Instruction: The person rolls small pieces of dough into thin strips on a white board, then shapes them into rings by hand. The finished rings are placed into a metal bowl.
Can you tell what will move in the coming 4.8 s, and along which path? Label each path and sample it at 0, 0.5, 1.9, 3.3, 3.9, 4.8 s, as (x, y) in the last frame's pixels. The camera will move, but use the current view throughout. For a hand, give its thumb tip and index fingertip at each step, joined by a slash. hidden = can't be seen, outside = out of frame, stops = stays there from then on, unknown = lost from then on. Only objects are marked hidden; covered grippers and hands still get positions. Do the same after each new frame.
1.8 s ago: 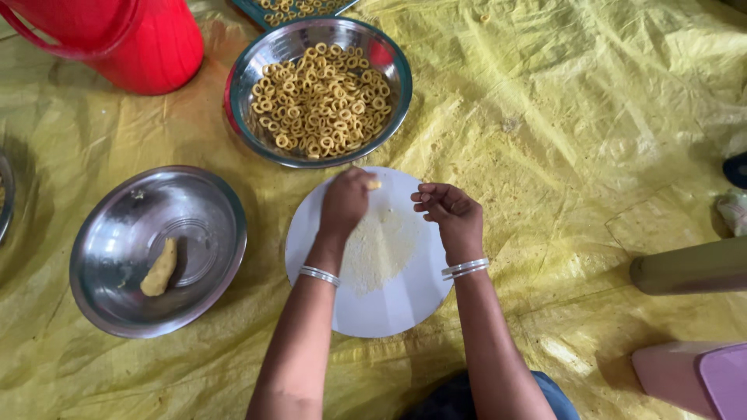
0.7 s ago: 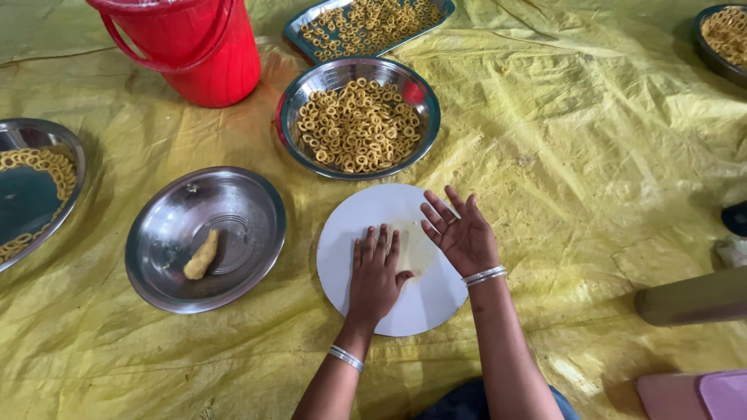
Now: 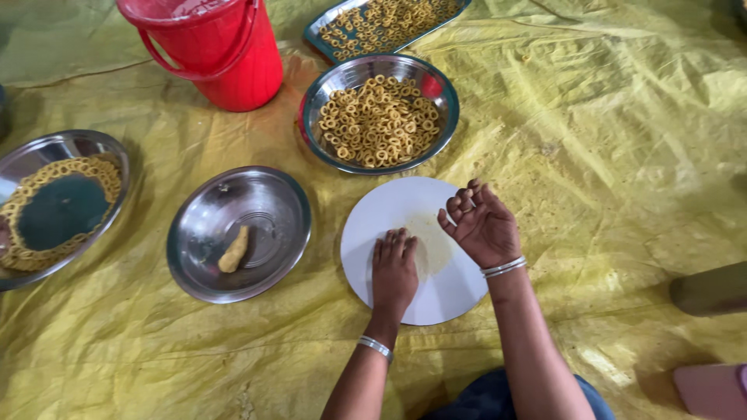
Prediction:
left hand: (408, 258)/(413, 239) (425, 222)/(401, 193) (375, 239)/(371, 252) (431, 227)/(426, 218) (402, 224)/(399, 221) (408, 223)/(404, 220)
right hand: (488, 187)/(477, 185) (495, 182)/(454, 182) (514, 185)/(448, 194) (506, 192)/(437, 197) (495, 240)/(423, 219) (504, 229)/(431, 205)

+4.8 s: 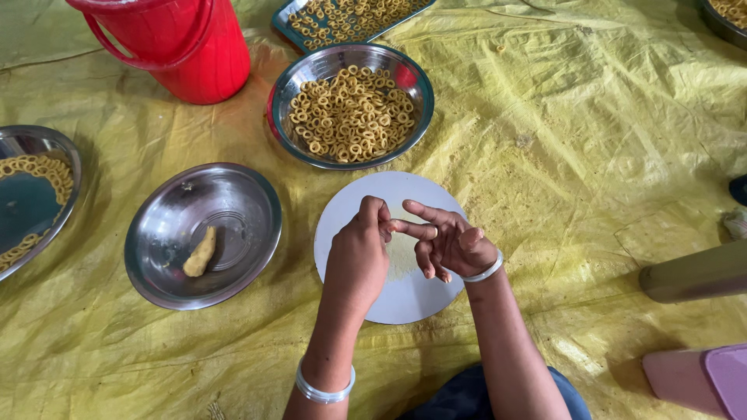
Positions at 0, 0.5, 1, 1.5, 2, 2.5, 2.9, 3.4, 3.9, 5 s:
left hand: (385, 224)/(380, 220) (385, 214)/(385, 215) (313, 305)/(314, 301) (418, 247)/(410, 230) (404, 263)/(402, 243) (408, 268)/(405, 252) (306, 282)/(309, 287) (334, 293)/(318, 282) (398, 212)/(394, 200) (377, 223)/(379, 217)
right hand: (483, 228)/(409, 205) (484, 223)/(407, 199) (472, 226)/(434, 170) (457, 241)/(427, 175) (460, 245)/(418, 181) (466, 239)/(418, 181) (484, 232)/(436, 173) (490, 232)/(443, 168) (461, 242)/(416, 184) (453, 257)/(406, 206)

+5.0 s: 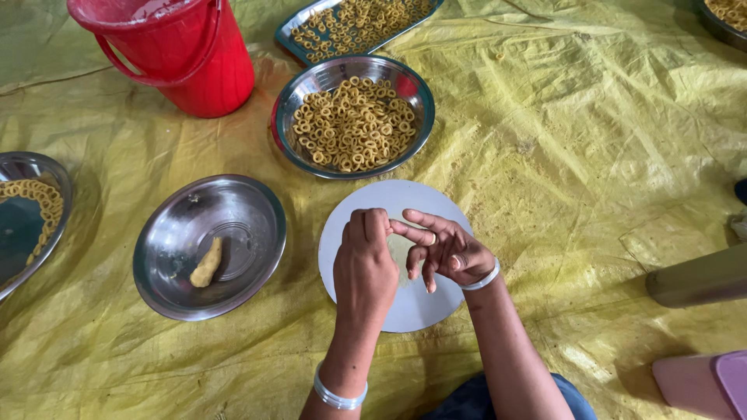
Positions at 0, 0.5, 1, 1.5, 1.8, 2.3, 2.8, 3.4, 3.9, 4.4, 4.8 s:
left hand: (380, 232)/(382, 226) (348, 257)/(353, 251) (430, 240)/(427, 232) (449, 230)/(440, 228) (429, 235)/(434, 230) (410, 227)/(402, 224) (437, 297)/(430, 292) (427, 228)/(420, 207) (417, 233)/(412, 210) (415, 227)/(412, 214) (339, 280)/(337, 292)
right hand: (456, 264)/(408, 214) (453, 256)/(412, 210) (434, 238)/(440, 232) (446, 233)/(454, 220) (440, 229)/(451, 225) (424, 224)/(428, 228) (488, 210)/(471, 187) (485, 229)/(456, 184) (480, 236)/(450, 188) (479, 236)/(445, 190) (485, 239)/(450, 194)

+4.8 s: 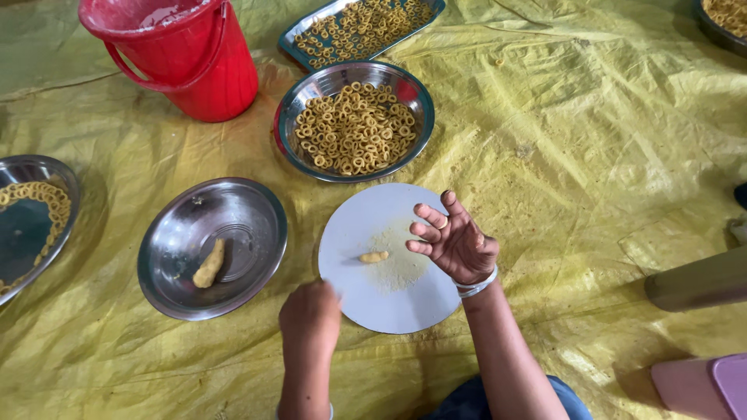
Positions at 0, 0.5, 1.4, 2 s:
left hand: (336, 282)/(333, 293) (407, 228)/(401, 211) (401, 218)/(400, 214) (410, 235)/(401, 227)
right hand: (479, 241)/(444, 197) (490, 228)/(435, 195) (474, 223)/(421, 207) (482, 226)/(427, 213)

